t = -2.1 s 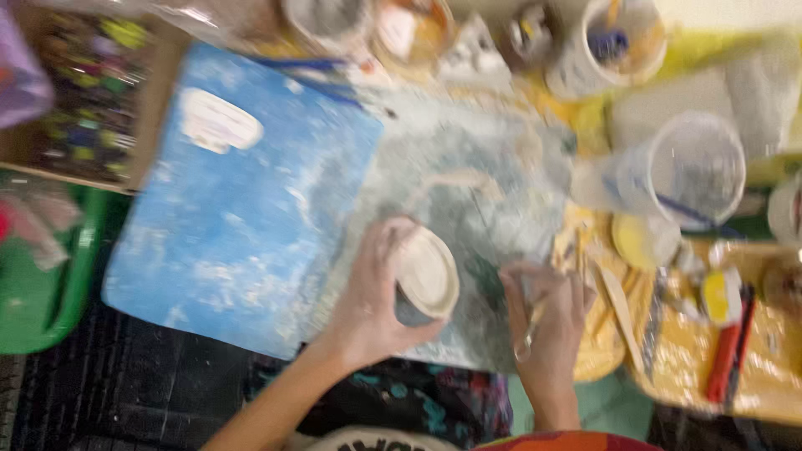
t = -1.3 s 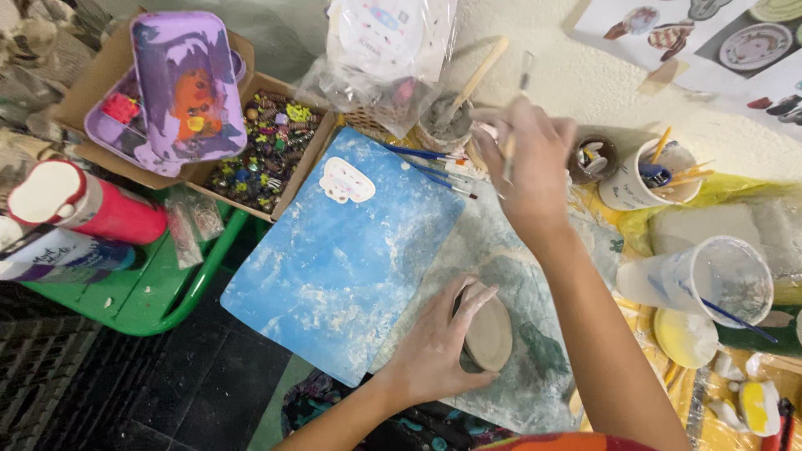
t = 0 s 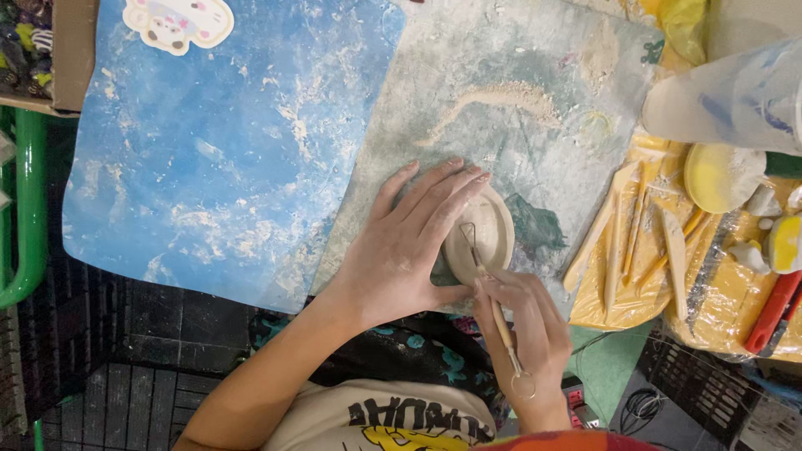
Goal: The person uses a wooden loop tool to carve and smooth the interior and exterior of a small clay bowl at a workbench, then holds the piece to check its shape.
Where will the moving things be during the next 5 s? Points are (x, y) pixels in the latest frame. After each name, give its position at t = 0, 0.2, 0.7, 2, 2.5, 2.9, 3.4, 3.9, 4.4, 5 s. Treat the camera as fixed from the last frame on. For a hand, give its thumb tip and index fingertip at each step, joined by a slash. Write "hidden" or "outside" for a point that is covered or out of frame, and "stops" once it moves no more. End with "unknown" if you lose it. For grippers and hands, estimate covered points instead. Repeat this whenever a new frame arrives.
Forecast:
wooden-handled wire loop tool: (499, 316) (501, 342) (495, 337) (492, 309) (495, 319) (498, 312) (505, 321) (522, 341) (529, 339) (517, 311)
right hand: (478, 290)/(490, 284) (480, 314)/(491, 302) (471, 310)/(484, 299) (475, 288)/(485, 278) (480, 298)/(491, 287) (479, 289)/(490, 281) (484, 293)/(498, 289) (496, 315)/(503, 299) (501, 311)/(513, 299) (503, 286)/(514, 280)

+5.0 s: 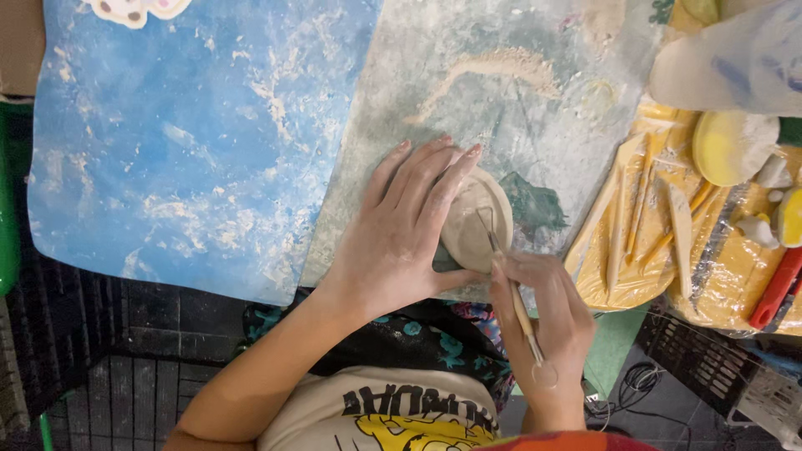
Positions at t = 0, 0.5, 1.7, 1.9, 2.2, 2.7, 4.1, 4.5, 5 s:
wooden-handled wire loop tool: (516, 299) (522, 290) (527, 292) (530, 317) (522, 292) (533, 320) (506, 317) (504, 318) (488, 301)
right hand: (501, 274)/(512, 267) (502, 262)/(514, 260) (504, 266)/(515, 259) (501, 284)/(510, 274) (501, 267)/(516, 260) (505, 285)/(511, 275) (481, 296)/(492, 281) (478, 300)/(485, 280) (465, 280)/(476, 269)

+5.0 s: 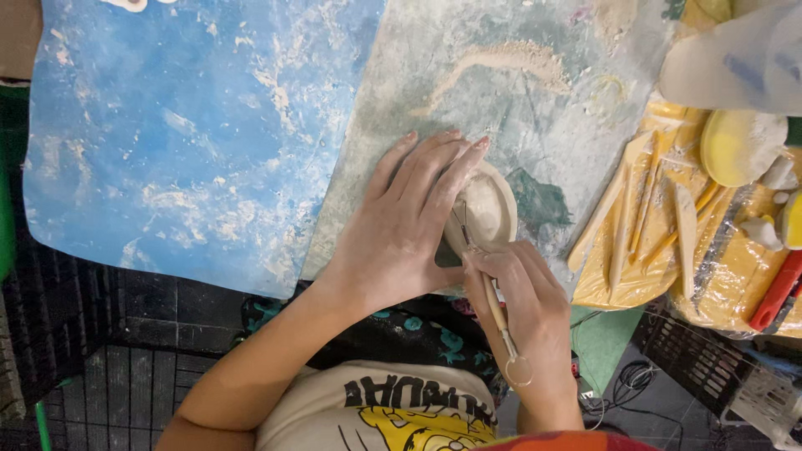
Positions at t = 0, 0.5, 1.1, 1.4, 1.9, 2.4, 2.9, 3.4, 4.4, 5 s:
wooden-handled wire loop tool: (490, 293) (482, 309) (496, 290) (507, 322) (510, 309) (510, 287) (508, 295) (533, 324) (527, 307) (543, 321)
right hand: (467, 273)/(479, 261) (466, 279)/(471, 264) (476, 266)/(486, 258) (480, 295)/(490, 283) (483, 283)/(490, 266) (488, 268)/(498, 254) (487, 269)/(497, 258) (499, 304)/(500, 279) (488, 300)/(494, 278) (504, 314)/(507, 290)

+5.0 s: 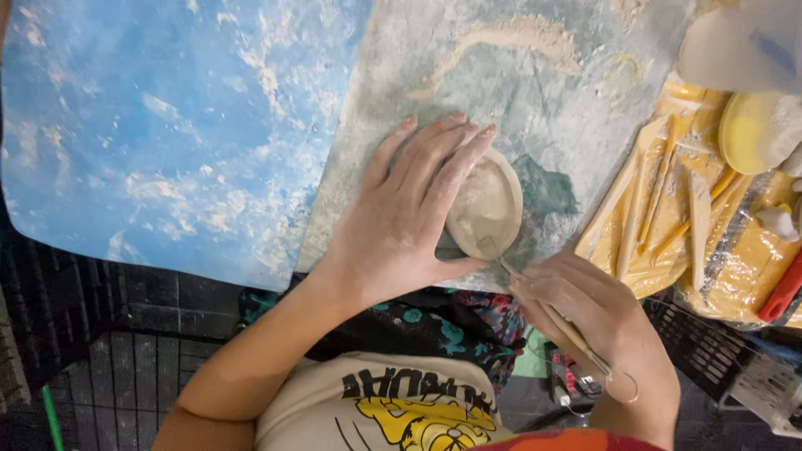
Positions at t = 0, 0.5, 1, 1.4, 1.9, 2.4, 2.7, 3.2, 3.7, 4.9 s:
small oval clay bowl: (484, 204) (482, 210) (478, 221) (480, 219) (478, 221) (479, 218) (477, 221) (480, 222) (477, 222) (473, 217)
wooden-handled wire loop tool: (558, 319) (559, 325) (532, 348) (531, 317) (567, 309) (576, 299) (581, 303) (581, 300) (559, 291) (542, 279)
left hand: (490, 274)/(484, 135) (493, 274)/(491, 143) (491, 262)/(479, 180) (494, 253)/(478, 181) (484, 269)/(479, 191) (487, 267)/(482, 190) (482, 271)/(485, 193) (483, 275)/(485, 193) (482, 272)/(485, 192) (471, 268)/(497, 168)
right hand: (516, 311)/(520, 287) (519, 309)/(530, 291) (509, 302)/(525, 305) (511, 275)/(526, 276) (519, 278)/(534, 273) (526, 269)/(541, 262) (527, 281)/(540, 265) (526, 272)/(542, 262) (514, 268)/(528, 256) (495, 258)/(506, 248)

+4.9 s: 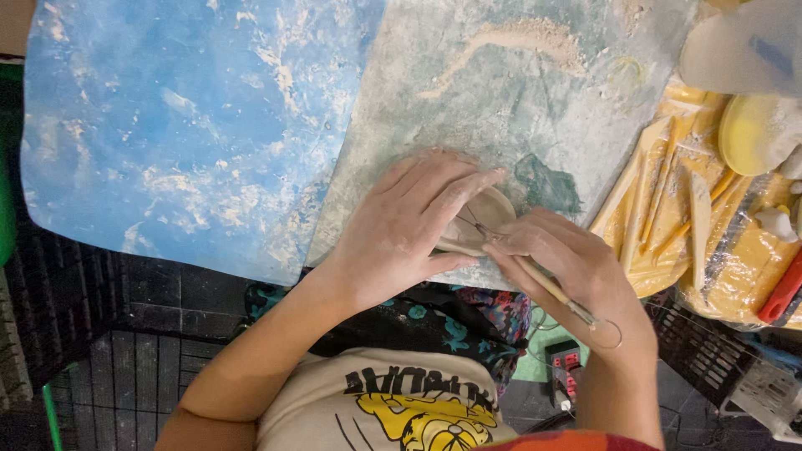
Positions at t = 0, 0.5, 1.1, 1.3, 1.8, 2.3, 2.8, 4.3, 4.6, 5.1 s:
small oval clay bowl: (472, 218) (470, 220) (473, 217) (468, 218) (472, 220) (472, 221) (477, 221) (502, 228) stops
wooden-handled wire loop tool: (540, 278) (560, 288) (556, 286) (522, 274) (545, 292) (563, 290) (565, 298) (625, 248) (612, 255) (617, 233)
left hand: (470, 268)/(495, 170) (473, 270)/(491, 169) (470, 269)/(488, 167) (474, 270)/(486, 170) (477, 269)/(488, 172) (473, 269)/(490, 173) (472, 270)/(489, 172) (489, 287)/(506, 169) (486, 284)/(498, 157) (487, 279)/(500, 161)
right hand: (494, 257)/(505, 248) (504, 272)/(501, 253) (501, 260)/(508, 246) (476, 263)/(482, 245) (493, 284)/(488, 260) (509, 290)/(504, 266) (518, 288)/(517, 270) (720, 246)/(635, 286) (672, 240)/(616, 269) (669, 214)/(612, 247)

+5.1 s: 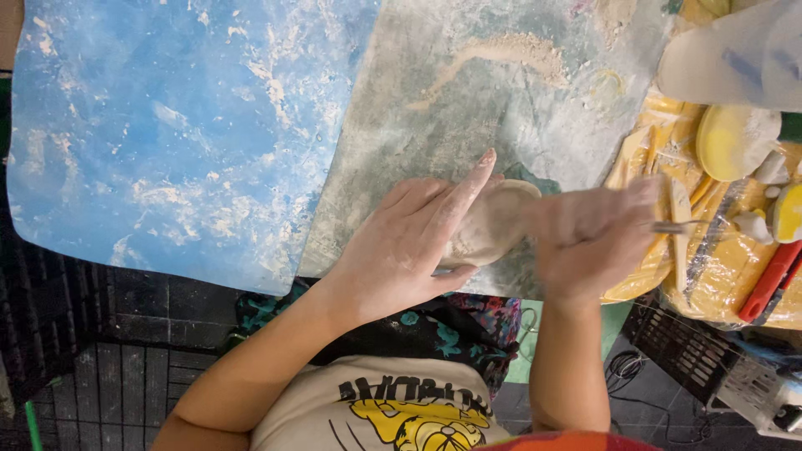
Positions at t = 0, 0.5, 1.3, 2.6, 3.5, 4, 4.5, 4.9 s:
wooden-handled wire loop tool: (599, 225) (614, 234) (591, 250) (609, 232) (615, 236) (575, 255) (584, 253) (563, 260)
right hand: (647, 206)/(595, 239) (666, 226)/(626, 249) (654, 228)/(593, 266) (681, 208)/(610, 254) (682, 220)/(612, 256) (645, 247)/(582, 271) (659, 235)/(588, 273) (632, 252)/(567, 275)

